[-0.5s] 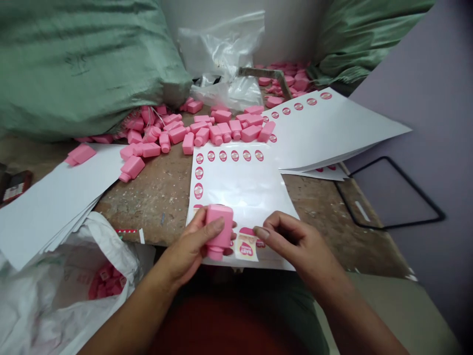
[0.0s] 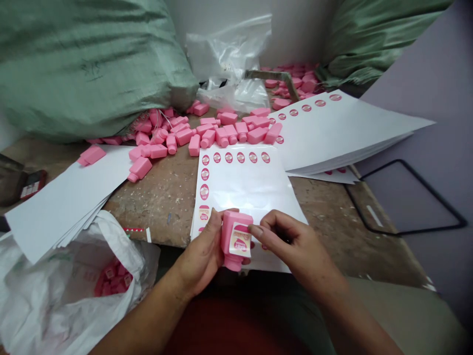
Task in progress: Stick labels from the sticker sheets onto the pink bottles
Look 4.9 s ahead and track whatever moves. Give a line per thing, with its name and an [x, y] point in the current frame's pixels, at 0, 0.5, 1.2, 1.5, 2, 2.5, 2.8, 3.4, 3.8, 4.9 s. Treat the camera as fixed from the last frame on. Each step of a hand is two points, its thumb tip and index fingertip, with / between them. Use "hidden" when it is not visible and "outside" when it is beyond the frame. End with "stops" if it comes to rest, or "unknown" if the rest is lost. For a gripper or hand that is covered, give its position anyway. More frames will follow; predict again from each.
pink bottle: [236, 240] [237, 240] [214, 244] [63, 292] hidden hidden hidden hidden hidden hidden
pink bottle: [140, 169] [140, 169] [140, 169] [140, 169] [145, 166] [217, 217] [217, 216] [215, 214] [215, 214] [233, 235]
black tweezers: [272, 234] [274, 233] [268, 218] [262, 217] [257, 229] [254, 235] [255, 235] [254, 236] [270, 227] [271, 220]
pink and cream label: [241, 241] [242, 240] [214, 242] hidden hidden hidden hidden hidden hidden hidden
pink and cream label: [233, 239] [233, 239] [233, 239] [233, 239] [233, 239] [233, 239] [233, 239] [233, 239] [242, 236] [234, 232]
left hand: [216, 206]/[240, 213] [234, 218]/[241, 214] [224, 265]/[213, 224] [90, 271]/[74, 237] [148, 175]/[142, 163] [224, 215]/[220, 202] [223, 215]/[219, 202] [220, 211]/[217, 200] [222, 208]/[219, 200] [246, 235]/[239, 214]
right hand: [251, 224]/[272, 242] [251, 224]/[269, 239] [246, 218]/[253, 214] [242, 217]/[248, 212] [249, 225]/[246, 225] [248, 230]/[244, 232] [248, 230]/[244, 233] [243, 229]/[248, 235] [250, 220]/[269, 235] [253, 214]/[265, 224]

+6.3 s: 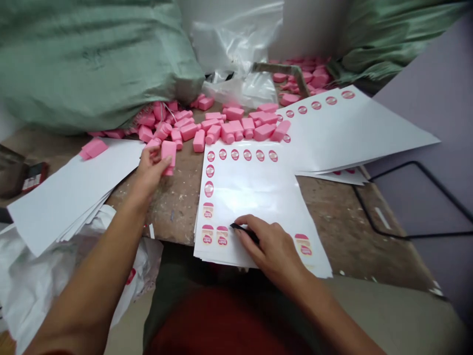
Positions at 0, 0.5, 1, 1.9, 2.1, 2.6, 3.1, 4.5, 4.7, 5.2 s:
pink bottle: [169, 158] [209, 203] [209, 203] [209, 204] [208, 204] [220, 219] [230, 229] hidden hidden hidden
pink bottle: [154, 145] [154, 145] [154, 145] [154, 145] [154, 145] [154, 145] [154, 145] [154, 145] [139, 147] [133, 159]
black tweezers: [246, 232] [245, 234] [244, 234] [244, 234] [241, 233] [269, 223] [272, 222] [254, 221] [246, 225] [246, 235]
pink and cream label: [222, 236] [222, 236] [222, 236] [222, 236] [221, 237] [233, 231] [235, 230] hidden hidden hidden
left hand: [172, 159]/[167, 149] [216, 198]/[213, 188] [217, 200]/[213, 188] [215, 199]/[213, 190] [212, 196]/[213, 192] [219, 201]/[224, 196] [216, 200]/[236, 204] [110, 201]/[96, 181] [151, 158]/[141, 147] [143, 157]/[142, 154]
right hand: [241, 230]/[236, 228] [240, 230]/[238, 233] [239, 230]/[237, 233] [237, 230]/[239, 235] [229, 228]/[242, 236] [246, 218]/[269, 234] [246, 217]/[266, 232] [236, 221]/[243, 219] [234, 222]/[235, 226] [236, 232]/[236, 238]

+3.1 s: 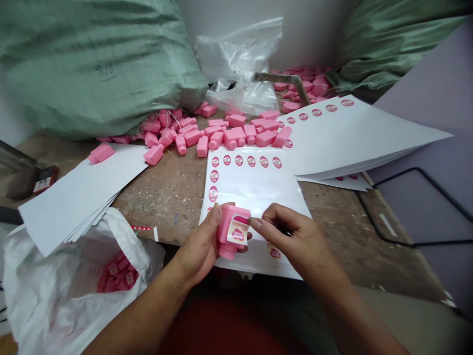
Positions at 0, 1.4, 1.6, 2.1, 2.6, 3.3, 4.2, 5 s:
pink bottle: [154, 155] [154, 155] [153, 153] [147, 163] [195, 194] [222, 233] [222, 235] [212, 181]
black tweezers: [274, 225] [256, 224] [249, 228] [249, 238] [244, 221] [239, 214] [239, 212] hidden
pink and cream label: [211, 214] [211, 214] [211, 214] [211, 214] [211, 214] [211, 214] [211, 214] [229, 213]
left hand: [220, 202]/[239, 207] [118, 202]/[105, 183] [156, 161]/[147, 151] [150, 161]/[149, 158] [202, 195]/[186, 175] [222, 246]/[229, 221] [219, 249]/[225, 219] [219, 183]/[215, 178]
right hand: [249, 219]/[269, 235] [240, 223]/[246, 222] [237, 225]/[238, 229] [239, 235]/[239, 241] [236, 217]/[236, 220] [233, 209]/[233, 211] [231, 210]/[232, 212] [235, 202]/[252, 215]

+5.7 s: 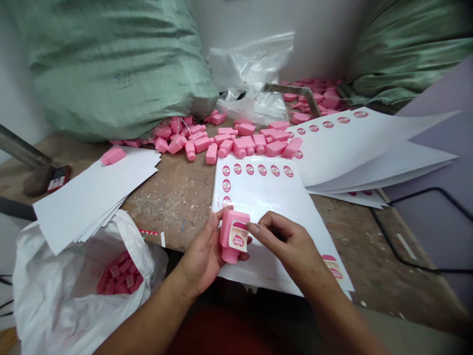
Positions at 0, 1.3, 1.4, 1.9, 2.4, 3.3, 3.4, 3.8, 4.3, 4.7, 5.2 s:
pink bottle: [234, 236] [239, 243] [238, 245] [76, 281] hidden hidden hidden hidden hidden hidden hidden
pink bottle: [113, 156] [113, 156] [113, 156] [113, 156] [115, 155] [222, 206] [222, 207] [224, 209] stops
black tweezers: hidden [262, 226] [271, 222] [271, 220] [267, 232] [252, 247] [251, 248] [253, 248] [252, 246] stops
left hand: [213, 209]/[235, 208] [255, 257]/[244, 221] [256, 259]/[245, 223] [93, 261]/[81, 230] [118, 149]/[113, 146] [228, 210]/[228, 200] [228, 209]/[228, 201] [231, 212]/[228, 203] stops
right hand: [248, 224]/[265, 239] [246, 228]/[257, 216] [249, 222]/[258, 212] [255, 217]/[260, 214] [253, 230]/[255, 225] [245, 242]/[244, 247] [245, 243]/[244, 248] [246, 241]/[246, 248] [245, 241]/[246, 248] [245, 240]/[245, 246] [241, 238]/[246, 246]

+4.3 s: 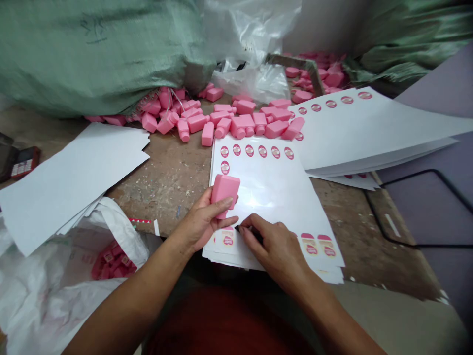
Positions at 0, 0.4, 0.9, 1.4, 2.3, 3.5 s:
pink bottle: [224, 195] [223, 197] [222, 197] [218, 196] [231, 208] [243, 226]
black tweezers: [251, 232] [253, 230] [250, 229] [255, 230] [291, 229] [295, 210]
pink and cream label: [228, 237] [228, 237] [228, 237] [228, 237] [250, 234] [244, 224]
left hand: [232, 200]/[229, 189] [228, 199]/[227, 190] [229, 200]/[227, 191] [225, 197]/[224, 190] [239, 207]/[238, 194] [253, 228]/[252, 213]
right hand: [245, 227]/[245, 234] [245, 226]/[244, 232] [240, 224]/[245, 232] [243, 226]/[250, 232] [263, 220]/[285, 239] [277, 203]/[286, 217]

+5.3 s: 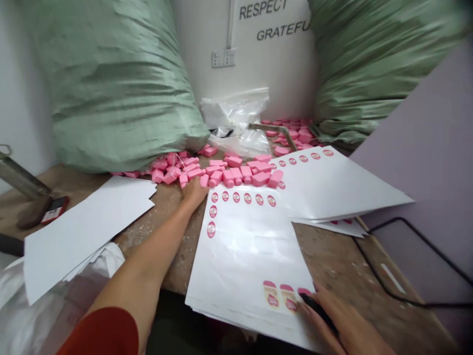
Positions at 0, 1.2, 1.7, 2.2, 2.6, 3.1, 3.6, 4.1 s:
pink bottle: [204, 180] [267, 317] [267, 316] [269, 319] [267, 320] [241, 258] [252, 273] [257, 284]
black tweezers: [319, 312] [295, 295] [287, 292] [295, 296] [297, 294] [296, 294] [309, 291] [300, 285]
pink and cream label: [271, 294] [271, 294] [271, 294] [271, 294] [271, 294] [271, 293] [270, 289] [261, 282]
left hand: [208, 182]/[202, 177] [249, 327]/[270, 297] [247, 325]/[271, 298] [247, 326]/[274, 298] [246, 329]/[273, 301] [256, 257]/[249, 250] [246, 248]/[259, 252] [238, 246]/[271, 266]
right hand: [304, 307]/[299, 294] [287, 288]/[284, 289] [279, 284]/[279, 289] [287, 287]/[284, 292] [285, 286]/[284, 291] [278, 283]/[293, 299] [282, 279]/[301, 301] [273, 272]/[291, 292]

